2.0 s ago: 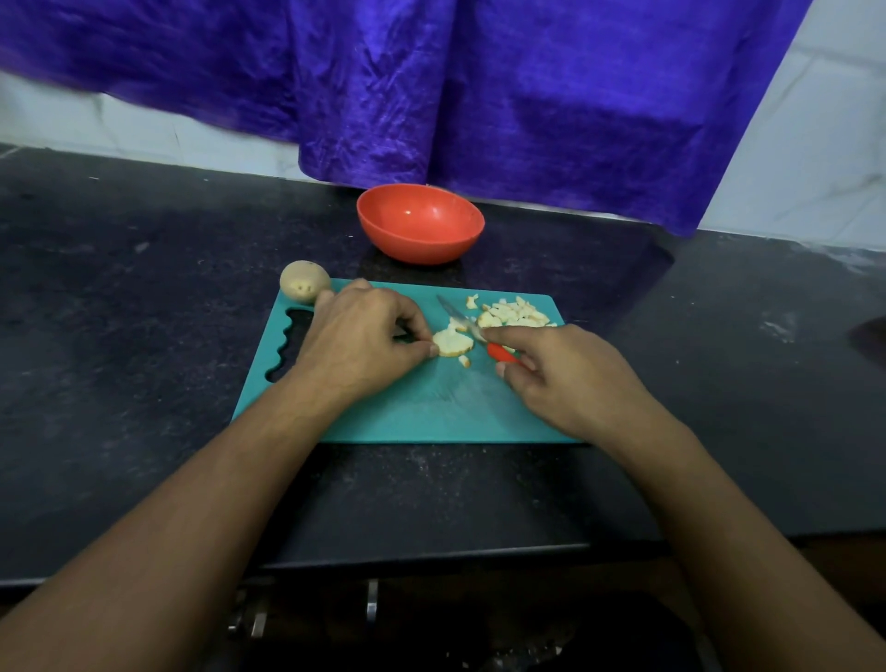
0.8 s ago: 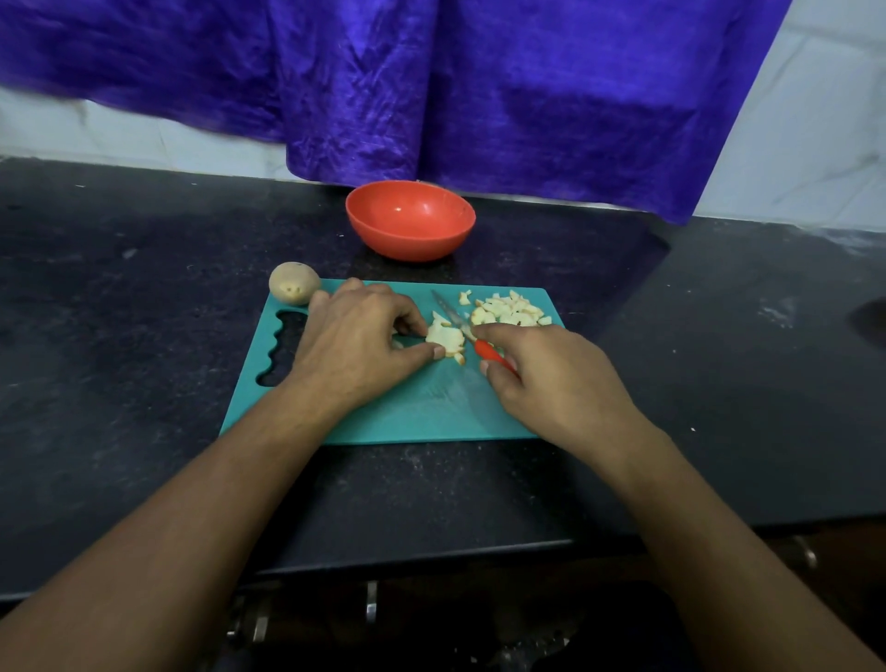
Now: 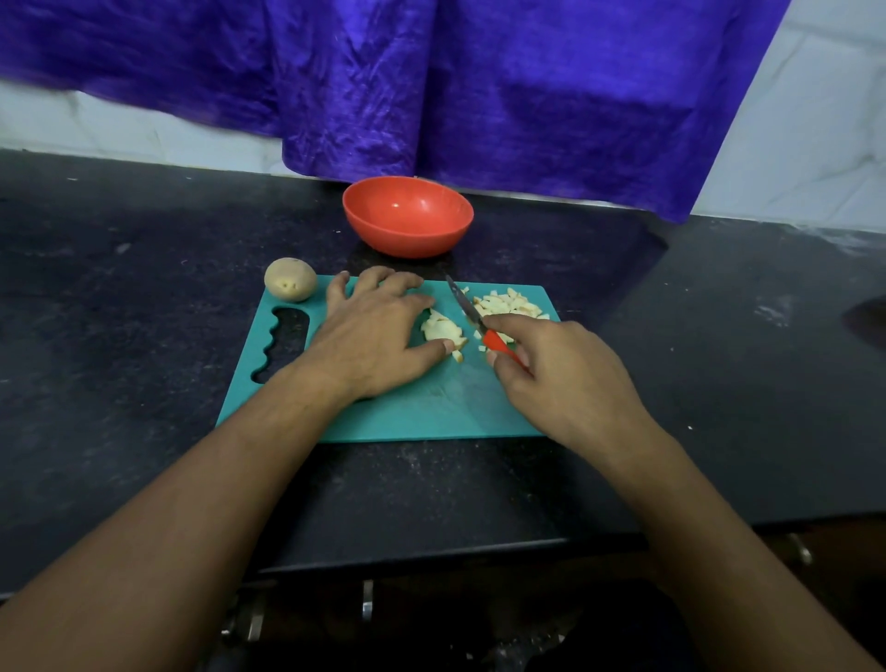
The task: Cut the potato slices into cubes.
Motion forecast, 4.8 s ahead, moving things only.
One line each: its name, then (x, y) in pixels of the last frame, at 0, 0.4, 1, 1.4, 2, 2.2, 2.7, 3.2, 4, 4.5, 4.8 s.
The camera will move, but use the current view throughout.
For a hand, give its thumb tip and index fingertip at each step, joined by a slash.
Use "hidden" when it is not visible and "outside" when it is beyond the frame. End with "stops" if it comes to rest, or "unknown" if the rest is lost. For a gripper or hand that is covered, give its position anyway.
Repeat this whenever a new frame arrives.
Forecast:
knife with red handle: (483, 330) (472, 337) (460, 342) (462, 347) (478, 326) (470, 324) (461, 320) (451, 325) (467, 326) (443, 330) (455, 344)
stack of potato slices: (442, 330) (441, 329) (438, 330) (441, 333) (444, 330) (441, 324) (435, 316) stops
left hand: (454, 340)/(437, 297) (457, 336)/(432, 306) (453, 334)/(440, 307) (457, 336)/(440, 309) (455, 330)/(436, 306) (453, 323)/(430, 303) (448, 319)/(426, 294) (442, 317)/(423, 300) (435, 314)/(420, 295) stops
right hand: (493, 343)/(481, 305) (483, 354)/(471, 313) (467, 346)/(450, 312) (474, 360)/(450, 315) (490, 344)/(474, 303) (478, 337)/(464, 295) (471, 336)/(454, 297) (459, 333)/(442, 301) (478, 344)/(459, 305) (456, 339)/(431, 303) (469, 357)/(444, 321)

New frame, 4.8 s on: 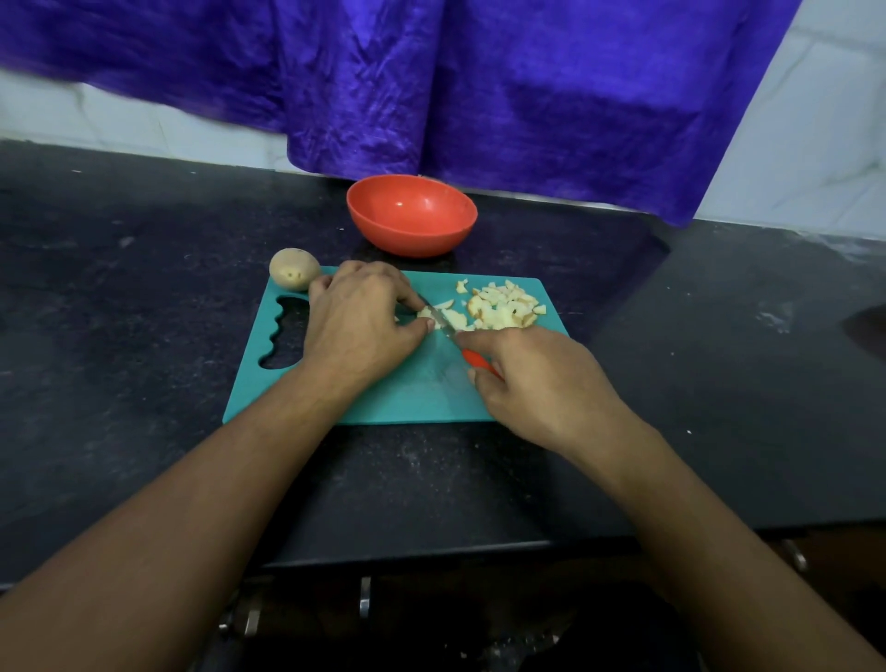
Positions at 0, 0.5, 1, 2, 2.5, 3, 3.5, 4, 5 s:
knife with red handle: (457, 344) (449, 344) (471, 338) (549, 324) (538, 325) (553, 320) (549, 369) (541, 362) (594, 392)
stack of potato slices: (440, 317) (445, 317) (462, 311) hidden hidden hidden hidden hidden hidden
left hand: (434, 315)/(424, 301) (405, 302)/(411, 294) (403, 307)/(416, 300) (457, 317)/(449, 310) (477, 318)/(482, 299) (448, 292)/(458, 280) (453, 259)/(487, 249) (456, 277)/(490, 269) (443, 285)/(477, 278)
right hand: (471, 357)/(446, 321) (460, 359)/(445, 314) (487, 348)/(464, 314) (558, 336)/(550, 308) (551, 337)/(538, 302) (575, 336)/(563, 316) (580, 383)/(564, 360) (570, 369)/(555, 350) (620, 404)/(610, 383)

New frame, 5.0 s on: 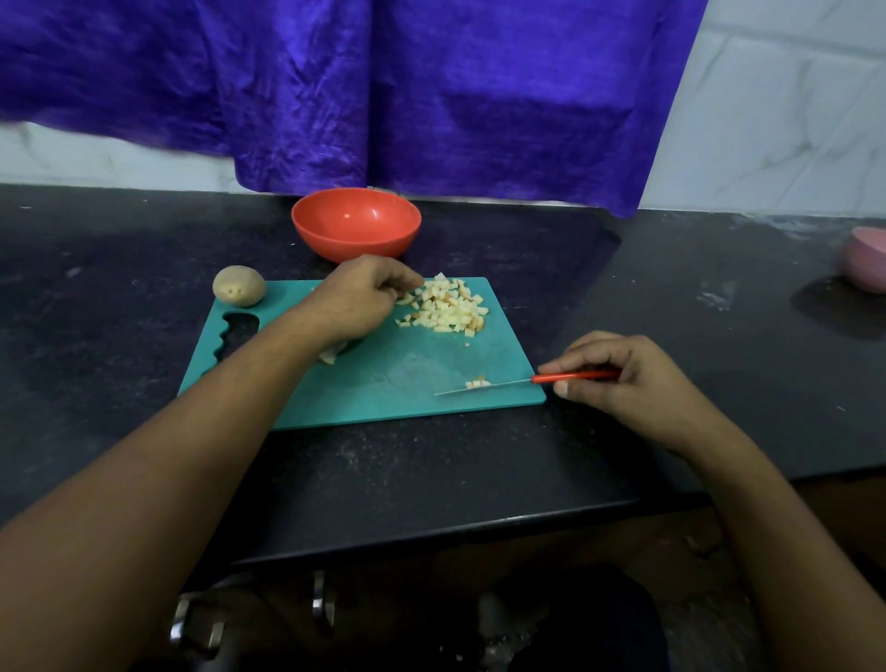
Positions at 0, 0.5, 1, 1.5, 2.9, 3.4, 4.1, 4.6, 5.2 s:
knife with red handle: (529, 380) (497, 338) (489, 333) (433, 339) (427, 336) (411, 354) (428, 334) stops
small potato slice: hidden hidden hidden hidden (328, 323) (325, 323) (319, 326) (343, 340) (356, 332)
left hand: (386, 290)/(420, 281) (380, 298)/(419, 284) (387, 302)/(422, 287) (349, 279)/(383, 264) (316, 283)/(339, 270) (311, 319)/(327, 315) (327, 344)/(342, 327) (348, 340)/(357, 328) (321, 336)/(348, 327)
right hand: (555, 390)/(541, 370) (521, 346)/(511, 330) (513, 340)/(502, 325) (460, 341)/(445, 329) (448, 349)/(432, 326) (434, 365)/(416, 346) (451, 350)/(440, 326) (452, 348)/(443, 323) (456, 344)/(446, 320)

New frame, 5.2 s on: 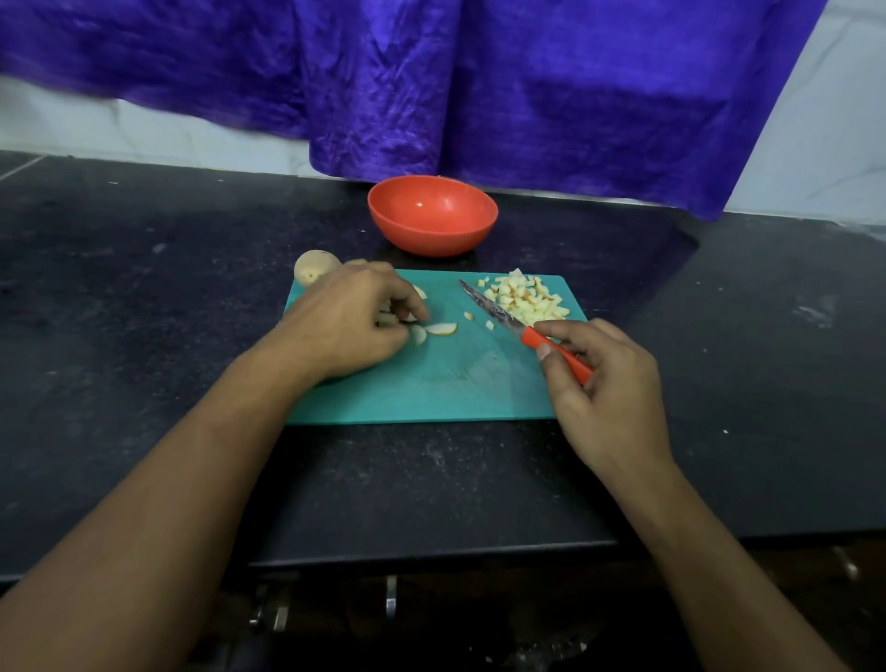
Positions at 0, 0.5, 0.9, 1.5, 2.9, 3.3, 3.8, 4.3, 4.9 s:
knife with red handle: (522, 331) (521, 332) (513, 346) (509, 342) (509, 337) (490, 345) (492, 360) (488, 347) (482, 359)
small potato wedge: (418, 334) (441, 334) (435, 334) (457, 334) (455, 331) (452, 332) (452, 332) (447, 332) (444, 333)
left hand: (403, 328)/(429, 320) (446, 323)/(438, 321) (421, 326)/(425, 322) (455, 321)/(439, 315) (460, 321)/(452, 312) (455, 319)/(444, 322) (452, 317)/(442, 323) (425, 308)/(428, 312) (433, 320)/(430, 324)
right hand: (547, 346)/(537, 320) (545, 348)/(537, 319) (536, 355)/(523, 332) (531, 355)/(518, 332) (531, 352)/(522, 320) (508, 363)/(498, 330) (517, 381)/(496, 349) (508, 364)/(494, 328) (507, 386)/(484, 345)

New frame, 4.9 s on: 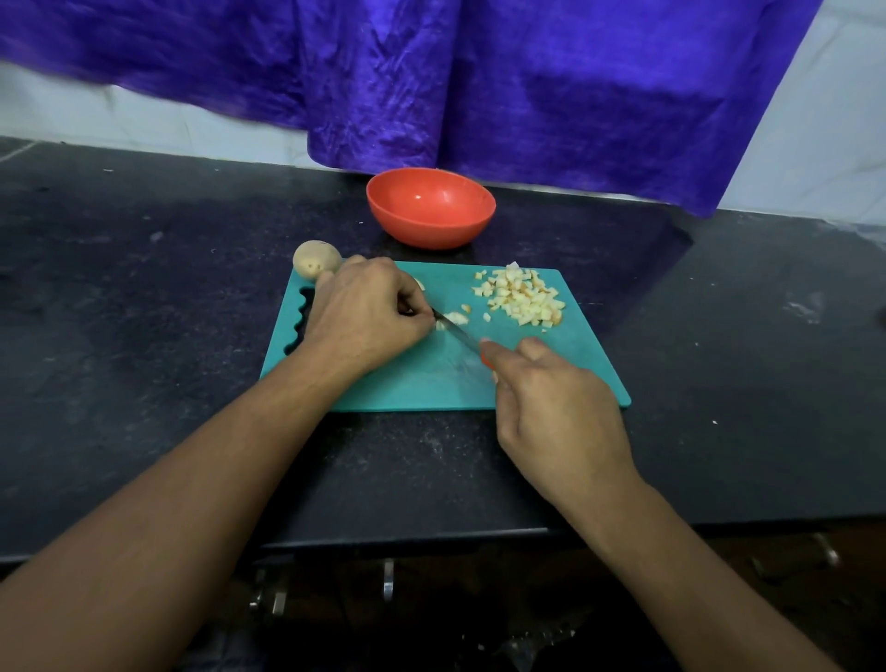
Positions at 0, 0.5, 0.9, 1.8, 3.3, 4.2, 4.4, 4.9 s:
knife with red handle: (479, 349) (486, 352) (529, 335) (518, 326) (489, 336) (497, 337) (486, 342) (504, 342)
narrow potato slice: hidden hidden (414, 306) (418, 305) (452, 313) stops
left hand: (431, 311)/(428, 315) (404, 293)/(419, 287) (388, 286)/(411, 281) (413, 285)/(414, 269) (458, 302)/(439, 301) (450, 308)/(432, 311) (452, 309)/(433, 314) (453, 310)/(432, 318)
right hand: (503, 376)/(481, 335) (510, 369)/(492, 336) (548, 351)/(531, 326) (536, 341)/(530, 308) (507, 359)/(493, 325) (511, 360)/(497, 320) (501, 363)/(486, 325) (524, 354)/(501, 327)

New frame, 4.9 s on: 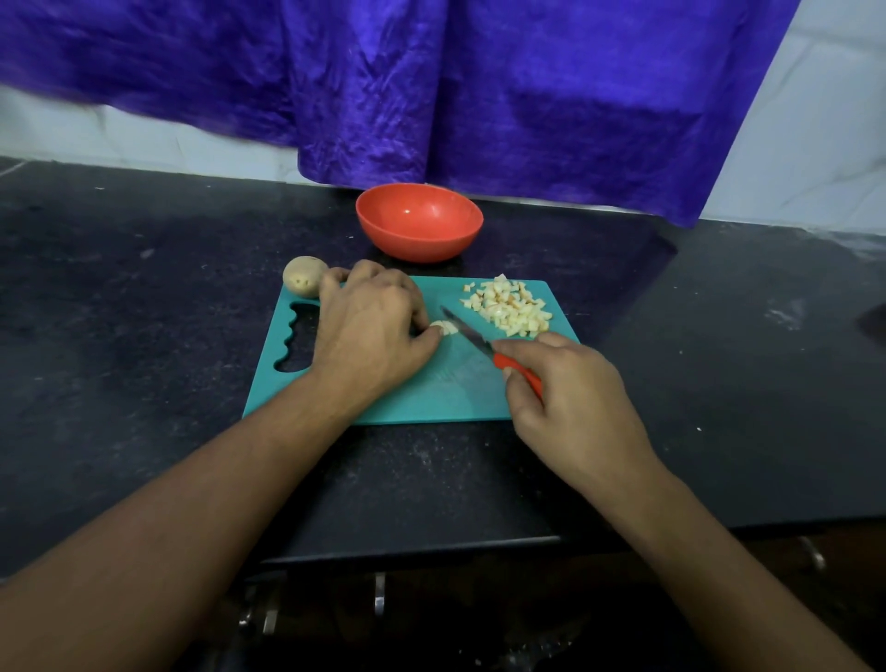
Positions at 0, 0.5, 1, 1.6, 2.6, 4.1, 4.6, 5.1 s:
knife with red handle: (491, 353) (467, 355) (477, 351) (466, 361) (496, 346) (503, 336) (504, 336) (471, 341)
half-moon potato slice: hidden hidden hidden hidden (404, 308) (427, 319) (433, 321) (434, 323)
left hand: (441, 322)/(422, 330) (437, 322)/(422, 328) (429, 321)/(423, 323) (430, 320)/(421, 325) (419, 308)/(420, 307) (412, 318)/(436, 291) (429, 311)/(428, 304) (427, 314)/(422, 306)
right hand: (511, 365)/(489, 339) (482, 368)/(464, 335) (492, 364)/(478, 327) (481, 371)/(466, 350) (511, 359)/(500, 323) (519, 352)/(509, 317) (519, 350)/(511, 315) (483, 356)/(472, 320)

